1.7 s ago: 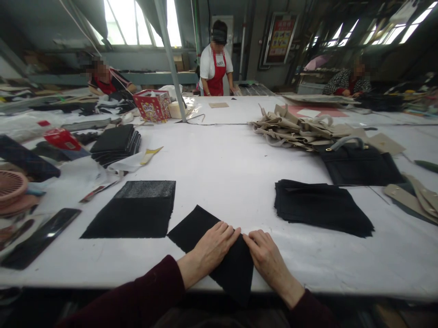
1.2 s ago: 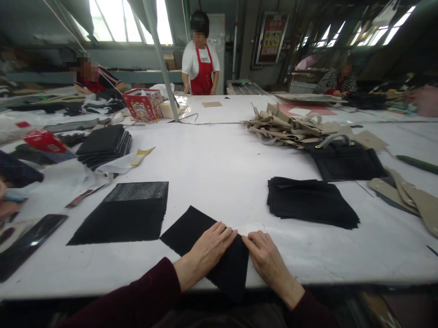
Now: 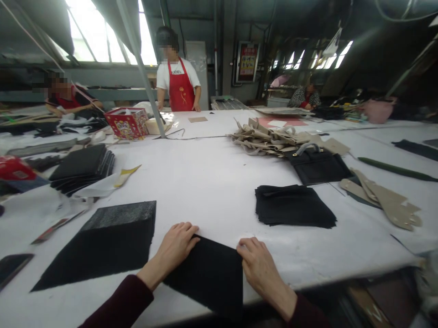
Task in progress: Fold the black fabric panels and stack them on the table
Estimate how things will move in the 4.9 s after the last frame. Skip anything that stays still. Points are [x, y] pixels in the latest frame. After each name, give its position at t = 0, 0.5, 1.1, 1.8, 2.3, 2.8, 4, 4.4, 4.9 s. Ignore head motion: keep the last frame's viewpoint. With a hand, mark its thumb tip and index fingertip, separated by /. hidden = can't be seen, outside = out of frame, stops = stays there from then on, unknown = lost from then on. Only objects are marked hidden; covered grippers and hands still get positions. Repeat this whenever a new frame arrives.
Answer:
black fabric panel: [205, 272] [238, 265] [285, 212] [292, 213] [293, 208] stops
black fabric panel: [101, 252] [101, 252] [101, 252] [101, 252] [101, 252] [86, 255] outside [182, 261] [186, 263]
left hand: [194, 237]/[198, 236] [233, 246]/[235, 247] [276, 191]/[276, 194] [274, 189]/[276, 187] [244, 193]/[242, 189] [131, 233]/[134, 236] outside/[18, 247] [201, 253]/[206, 247] [181, 242]/[185, 236]
right hand: [245, 257]/[233, 251] [268, 257]/[257, 246] [305, 189]/[299, 191] unknown

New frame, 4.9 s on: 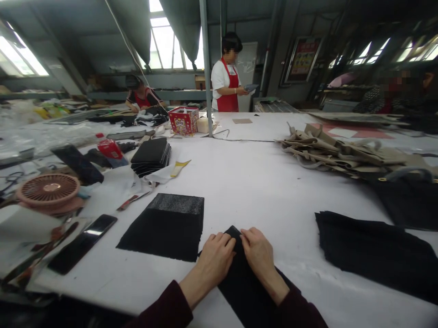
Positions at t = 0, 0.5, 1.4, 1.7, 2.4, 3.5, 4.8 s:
black fabric panel: [246, 285] [241, 277] [236, 273] [236, 272] [241, 280] [248, 288] [251, 292]
left hand: [233, 253]/[236, 247] [230, 240]/[235, 236] [228, 240]/[235, 229] [227, 239]/[235, 228] [228, 239]/[237, 230] [231, 248]/[240, 234] [243, 259]/[257, 249]
right hand: [243, 235]/[238, 233] [241, 239]/[234, 233] [239, 241]/[233, 234] [239, 241]/[233, 233] [240, 241]/[234, 234] [253, 252]/[244, 245] [275, 275]/[265, 265]

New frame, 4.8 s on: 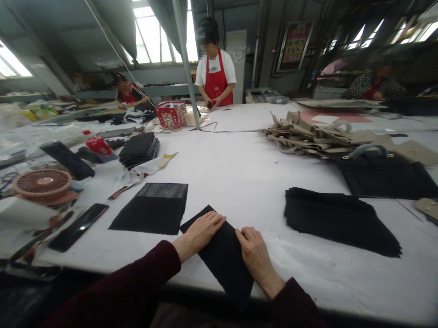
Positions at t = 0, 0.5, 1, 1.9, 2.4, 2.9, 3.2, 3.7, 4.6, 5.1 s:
black fabric panel: [221, 252] [222, 252] [223, 251] [219, 250] [219, 251] [219, 251] [220, 252] [222, 243] [325, 220] [300, 204]
left hand: [216, 228]/[229, 220] [220, 233]/[235, 225] [227, 239]/[244, 233] [232, 246]/[254, 241] [230, 245]/[255, 241] [213, 232]/[231, 224] [214, 214]/[221, 208] [221, 225]/[228, 220] [315, 195]/[314, 196] [243, 195]/[242, 190]
right hand: [242, 238]/[235, 232] [250, 245]/[241, 237] [254, 250]/[246, 243] [261, 256]/[254, 251] [277, 263]/[266, 256] [265, 267]/[255, 247] [270, 254]/[258, 243] [239, 252]/[239, 234] [356, 200]/[350, 190] unknown

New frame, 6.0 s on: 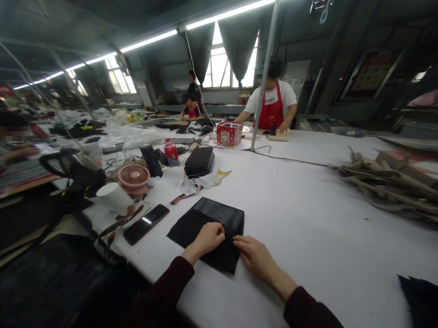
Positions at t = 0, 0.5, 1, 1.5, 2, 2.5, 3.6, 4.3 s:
black fabric panel: [203, 241] [191, 229] [200, 257] outside outside [284, 318] [282, 319] outside
right hand: [242, 249]/[232, 248] [239, 246]/[231, 246] [255, 245]/[249, 251] [292, 282]/[288, 280] [286, 282]/[278, 268] [283, 284]/[276, 267] [283, 283]/[275, 269] [283, 271]/[274, 259]

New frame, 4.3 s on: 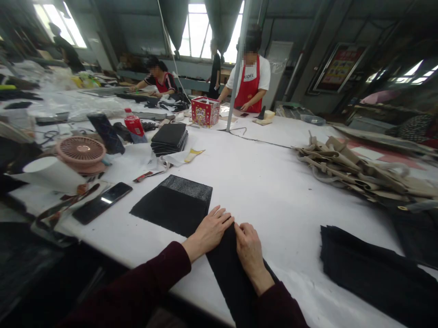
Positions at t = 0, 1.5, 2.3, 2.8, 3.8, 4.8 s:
black fabric panel: [235, 272] [248, 282] [255, 284] [255, 286] [258, 285] [258, 283]
left hand: [226, 226]/[236, 219] [233, 241]/[245, 233] [240, 252]/[256, 247] [246, 262]/[263, 258] [254, 278]/[278, 278] [230, 237]/[242, 231]
right hand: [239, 231]/[233, 223] [260, 262]/[251, 252] [269, 276]/[261, 264] [276, 287]/[267, 273] [293, 310]/[281, 298] [282, 303]/[278, 282]

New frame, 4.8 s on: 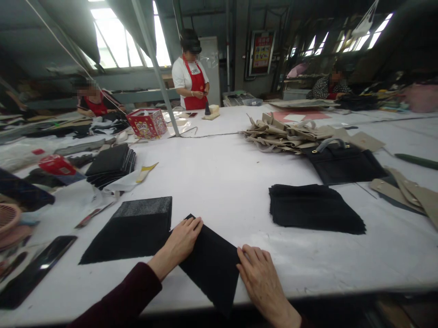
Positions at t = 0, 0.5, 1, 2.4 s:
black fabric panel: [209, 260] [222, 247] [292, 236] [260, 192]
left hand: [193, 234]/[205, 223] [212, 232]/[214, 229] [265, 222]/[262, 226] [151, 222]/[154, 223]
right hand: [243, 264]/[236, 249] [229, 251]/[230, 234] [302, 237]/[290, 226] [223, 213]/[219, 205]

